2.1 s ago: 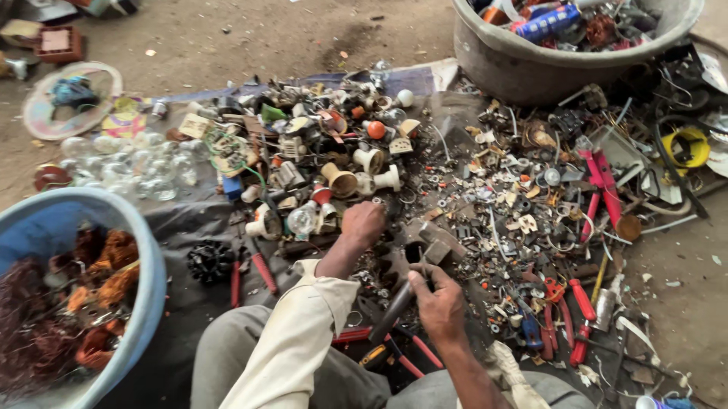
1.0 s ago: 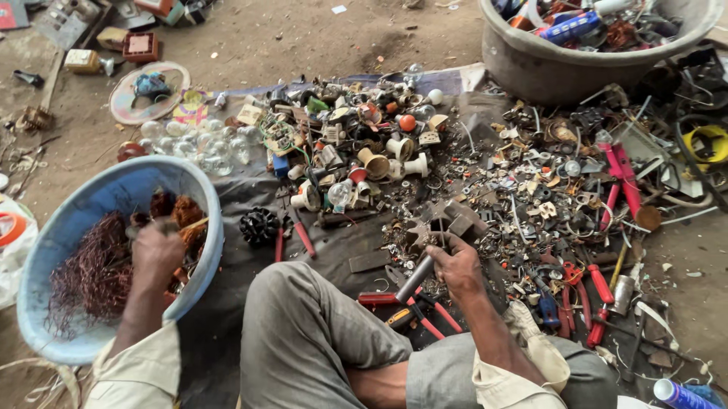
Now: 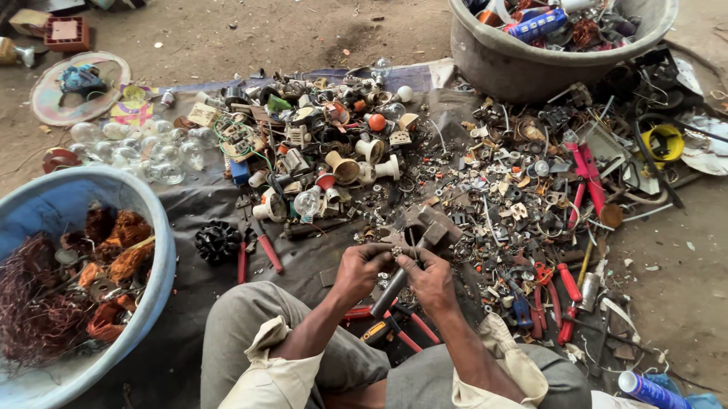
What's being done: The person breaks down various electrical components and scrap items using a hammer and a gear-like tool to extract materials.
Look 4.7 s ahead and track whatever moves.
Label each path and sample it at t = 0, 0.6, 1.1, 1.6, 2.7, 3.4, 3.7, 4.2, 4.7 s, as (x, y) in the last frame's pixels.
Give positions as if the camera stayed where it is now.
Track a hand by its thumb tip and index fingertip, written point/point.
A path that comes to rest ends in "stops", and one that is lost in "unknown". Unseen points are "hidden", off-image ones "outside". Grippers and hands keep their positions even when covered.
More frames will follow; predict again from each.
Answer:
hammer with dark metal handle: (403, 276) (408, 270) (407, 275) (425, 277) (418, 262) (408, 267) (417, 262) (418, 263) (424, 267)
small dark electrical component: (397, 253) (388, 235) (382, 234) (376, 233) (375, 230) (374, 230) (377, 231) stops
left hand: (388, 254)/(395, 247) (389, 248)/(390, 228) (386, 250)/(391, 224) (365, 226)/(375, 225) (358, 225)/(382, 226) (355, 224)/(383, 226) (359, 223)/(384, 226) (360, 225)/(387, 227) (383, 229)/(389, 231)
right hand: (399, 258)/(398, 255) (448, 267)/(451, 257) (407, 278)/(415, 288) (425, 264)/(417, 266) (415, 284)/(431, 257) (410, 284)/(423, 260) (413, 276)/(430, 248) (413, 280)/(429, 253) (417, 284)/(434, 261)

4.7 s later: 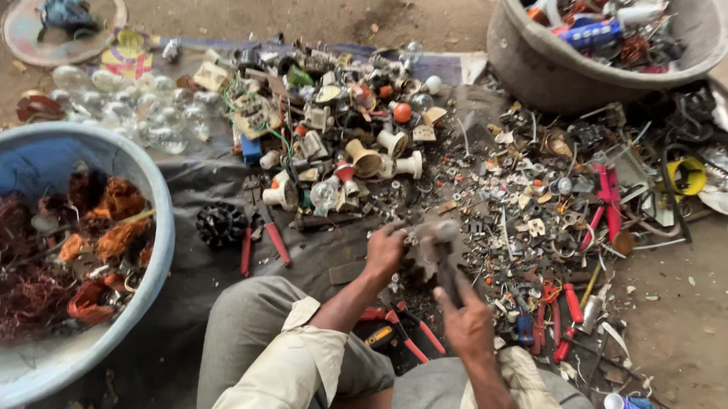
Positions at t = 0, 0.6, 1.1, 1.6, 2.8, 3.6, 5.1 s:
hammer with dark metal handle: (447, 275) (450, 293) stops
small dark electrical component: (397, 229) (427, 242) (445, 265) (438, 270) (429, 270) (441, 266) (433, 275)
left hand: (401, 227)/(405, 228) (421, 246)/(424, 239) (440, 270)/(442, 258) (432, 265)/(435, 264) (418, 255)/(427, 263) (423, 261)/(431, 261) (425, 256)/(432, 255)
right hand: (437, 292)/(455, 269) (441, 281)/(457, 263) (446, 273)/(446, 256) (440, 277)/(436, 265) (435, 275)/(432, 263) (449, 268)/(448, 255) (436, 273)/(435, 262)

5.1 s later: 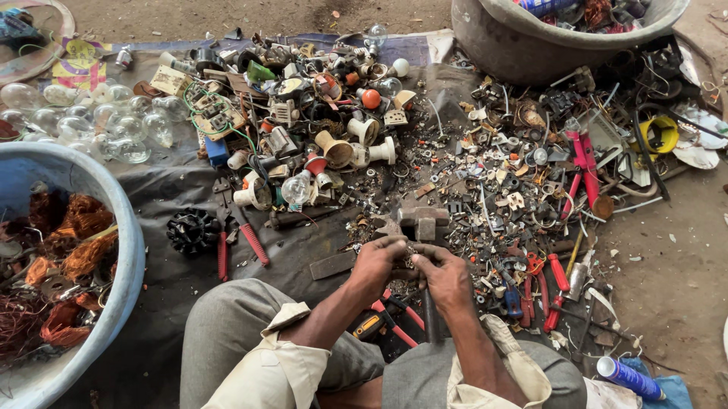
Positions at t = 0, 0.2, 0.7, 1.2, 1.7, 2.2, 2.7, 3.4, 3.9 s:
small dark electrical component: (411, 260) (416, 253) (412, 250) (415, 251) (412, 250) (412, 254) (422, 258) (429, 254) hidden
left hand: (401, 242)/(409, 240) (394, 235)/(406, 241) (405, 238)/(414, 246) (399, 244)/(403, 247) (407, 242)/(411, 249) (404, 246)/(404, 250) (396, 226)/(407, 238) (310, 170)/(338, 174) (334, 176)/(343, 182)
right hand: (413, 258)/(412, 248) (421, 252)/(419, 246) (416, 253)/(413, 246) (423, 250)/(421, 242) (419, 251)/(414, 247) (420, 254)/(419, 253) (432, 248)/(425, 244) (455, 228)/(429, 232) (513, 112)/(483, 136)

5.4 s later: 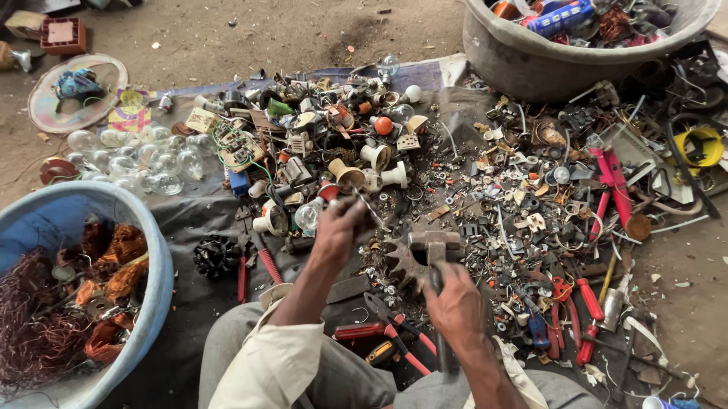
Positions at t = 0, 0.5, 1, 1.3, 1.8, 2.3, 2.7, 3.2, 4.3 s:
small part with thin metal rod: (369, 209) (391, 247) (392, 248) (391, 245) (395, 249) (394, 249) (394, 247) (371, 246) hidden
left hand: (361, 205)/(366, 201) (376, 239)/(379, 227) (383, 236)/(382, 228) (379, 236)/(379, 223) (387, 235)/(385, 232) (386, 233)/(379, 235) (385, 231)/(383, 233) (366, 223)/(369, 237) (381, 222)/(385, 231)
right hand: (421, 281)/(436, 266) (409, 268)/(402, 263) (407, 267)/(403, 254) (408, 265)/(405, 253) (407, 265)/(404, 252) (406, 266)/(405, 253) (407, 265)/(406, 252) (481, 234)/(472, 234) (481, 219)/(485, 215)

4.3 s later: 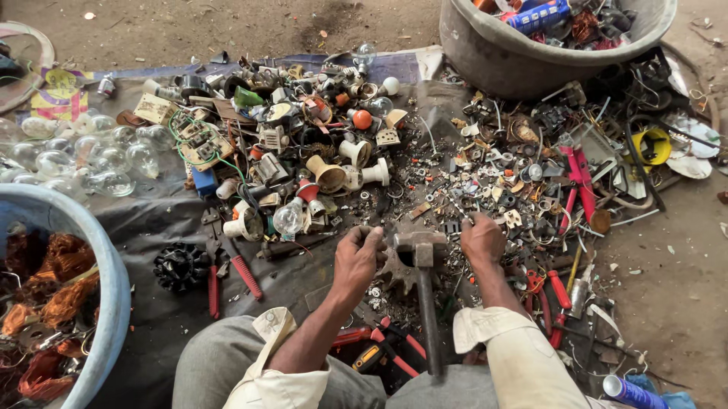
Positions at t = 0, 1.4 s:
left hand: (378, 229)/(381, 236) (371, 266)/(377, 252)
right hand: (467, 219)/(471, 215) (425, 285)/(430, 284)

